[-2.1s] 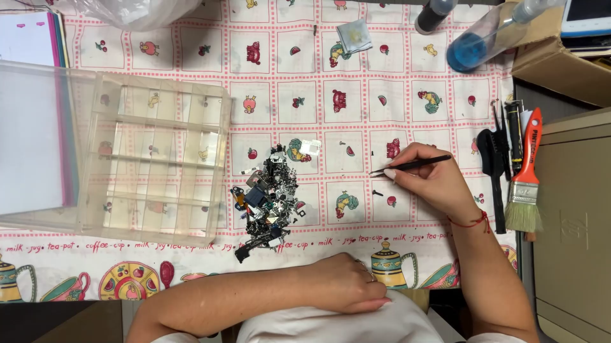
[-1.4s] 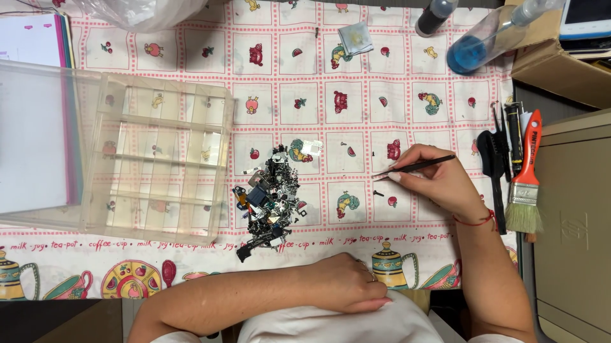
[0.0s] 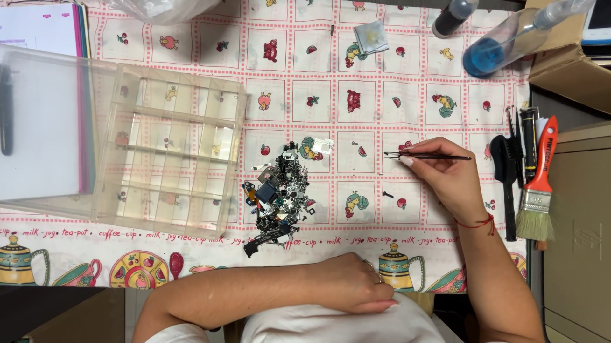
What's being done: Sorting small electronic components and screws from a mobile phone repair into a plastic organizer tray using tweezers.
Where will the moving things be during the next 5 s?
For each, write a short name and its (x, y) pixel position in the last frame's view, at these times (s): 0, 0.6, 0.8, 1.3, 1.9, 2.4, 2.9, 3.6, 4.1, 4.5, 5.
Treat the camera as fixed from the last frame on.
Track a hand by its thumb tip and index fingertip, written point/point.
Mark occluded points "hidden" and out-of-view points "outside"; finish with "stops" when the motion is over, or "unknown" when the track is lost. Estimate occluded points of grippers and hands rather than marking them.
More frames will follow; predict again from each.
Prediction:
black straight tweezers: (429, 155) (431, 151) (433, 149) (435, 151) (430, 152) (435, 151) (423, 158) (339, 166) (338, 171) (339, 170) (342, 166)
right hand: (406, 161)/(409, 151) (409, 155)/(415, 147) (412, 153)/(418, 146) (412, 154)/(419, 145) (408, 157)/(413, 148) (412, 155)/(419, 147) (396, 161)/(402, 152) (323, 173)/(322, 165) (323, 177)/(321, 169) (324, 176)/(322, 169) (324, 172)/(326, 166)

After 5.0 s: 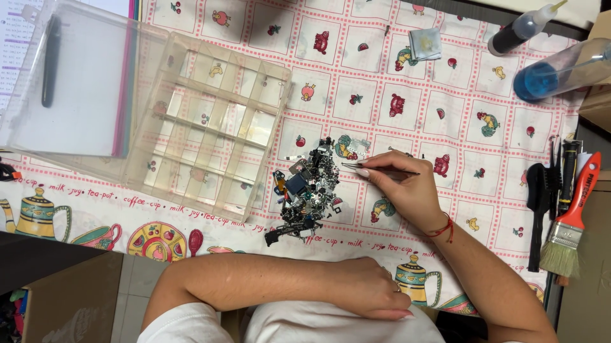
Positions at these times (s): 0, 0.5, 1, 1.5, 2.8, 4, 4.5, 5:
black straight tweezers: (381, 169) (384, 165) (378, 165) (397, 165) (435, 178) (436, 176) (439, 172) (439, 170)
right hand: (362, 172)/(364, 166) (367, 169)/(367, 161) (361, 169)/(362, 162) (381, 165)/(380, 159) (413, 181)/(414, 173) (414, 181)/(415, 172) (417, 175)/(420, 172) (418, 171)/(420, 167)

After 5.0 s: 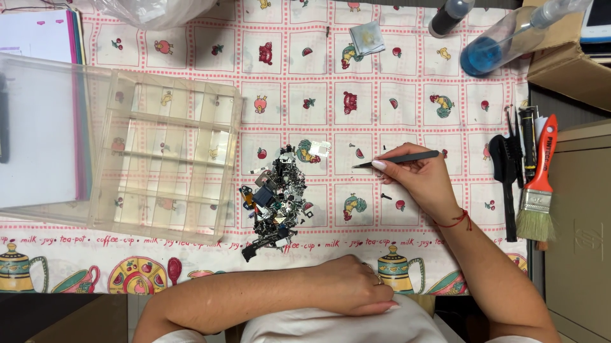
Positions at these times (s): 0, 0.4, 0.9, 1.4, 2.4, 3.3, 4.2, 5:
black straight tweezers: (397, 160) (421, 158) (424, 163) (426, 163) (392, 169) (392, 163) stops
left hand: (392, 308)/(374, 295) (392, 308)/(374, 296) (391, 307)/(374, 296) (391, 308)/(374, 296) (390, 307)/(373, 295) (392, 309)/(375, 297) (362, 210)/(347, 204) (365, 213)/(346, 205)
right hand: (377, 164)/(379, 160) (400, 167)/(399, 159) (409, 173)/(405, 167) (408, 174)/(406, 168) (375, 177)/(374, 167) (376, 167)/(377, 160) (376, 164)/(375, 164) (378, 161)/(376, 161)

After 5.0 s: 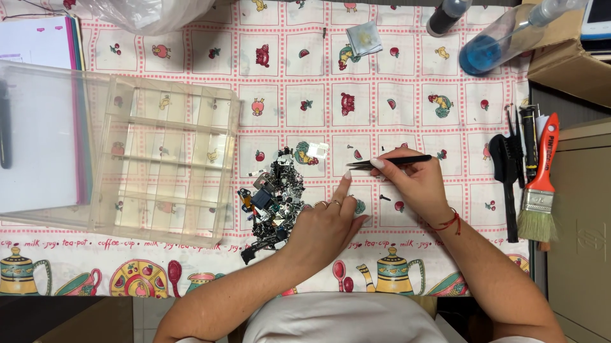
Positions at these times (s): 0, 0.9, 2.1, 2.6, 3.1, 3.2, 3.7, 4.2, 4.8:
black straight tweezers: (390, 162) (392, 163) (408, 157) (415, 154) (423, 150) (423, 149) (425, 148) (428, 145) (452, 130)
left hand: (364, 214)/(345, 206) (359, 205)/(350, 192) (359, 203)/(351, 174) (361, 206)/(350, 176) (340, 205)/(354, 198) (335, 209)/(353, 206) (378, 250)/(354, 246) (377, 258)/(350, 253) (380, 258)/(355, 254)
right hand: (376, 161)/(374, 161) (378, 161)/(376, 165) (397, 151)/(393, 158) (403, 147)/(399, 154) (411, 143)/(408, 153) (411, 143)/(407, 153) (411, 141)/(408, 153) (414, 137)/(413, 144) (452, 125)/(441, 124)

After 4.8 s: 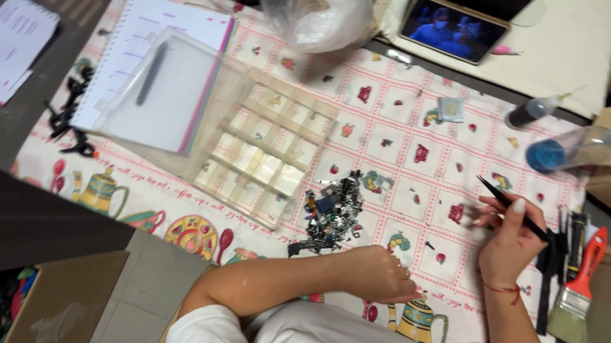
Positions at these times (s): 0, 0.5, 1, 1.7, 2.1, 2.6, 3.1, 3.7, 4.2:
black straight tweezers: (514, 209) (514, 202) (491, 206) (493, 209) (529, 215) (514, 220) stops
black fine-tipped tweezers: (562, 237) (562, 237) (562, 237) (562, 237) (562, 237) (562, 237) (562, 237) (572, 234) (489, 225)
left hand: (418, 297)/(391, 287) (417, 301)/(389, 290) (422, 304)/(399, 293) (423, 306)/(397, 295) (422, 306)/(400, 296) (424, 307)/(400, 296) (423, 308)/(400, 295) (423, 308)/(402, 296) (416, 316)/(396, 306)
right hand: (520, 202)/(506, 199) (514, 204)/(523, 196) (485, 205)/(492, 195) (488, 207)/(491, 205) (524, 212)/(533, 210) (577, 225)/(579, 218) (555, 231)/(567, 239) (566, 231)/(571, 228) (488, 216)/(480, 213)

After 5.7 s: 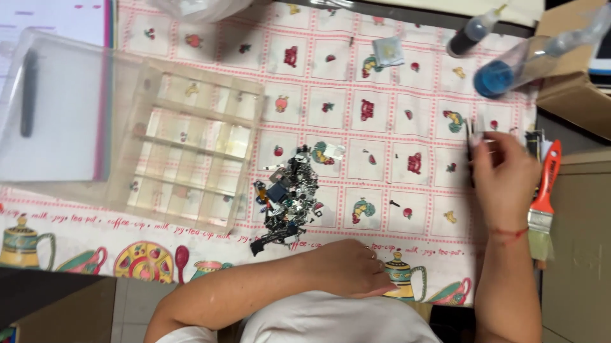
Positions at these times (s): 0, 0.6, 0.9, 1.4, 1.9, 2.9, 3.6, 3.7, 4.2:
black straight tweezers: (471, 152) (467, 147) (442, 148) (375, 156) (356, 191) (340, 226) (388, 184) (385, 186) (343, 218)
black fine-tipped tweezers: (484, 146) (500, 152) stops
left hand: (393, 289)/(370, 279) (391, 288)/(370, 277) (390, 290)/(373, 279) (389, 290)/(370, 281) (394, 304)/(379, 294) (388, 304)/(371, 295) stops
right hand: (478, 140)/(483, 137) (462, 147)/(476, 159) (443, 157)/(454, 138) (353, 166)/(358, 161) (337, 204)/(339, 193) (325, 224)/(321, 222) (362, 188)/(369, 186) (360, 190)/(366, 186) (323, 222)/(321, 214)

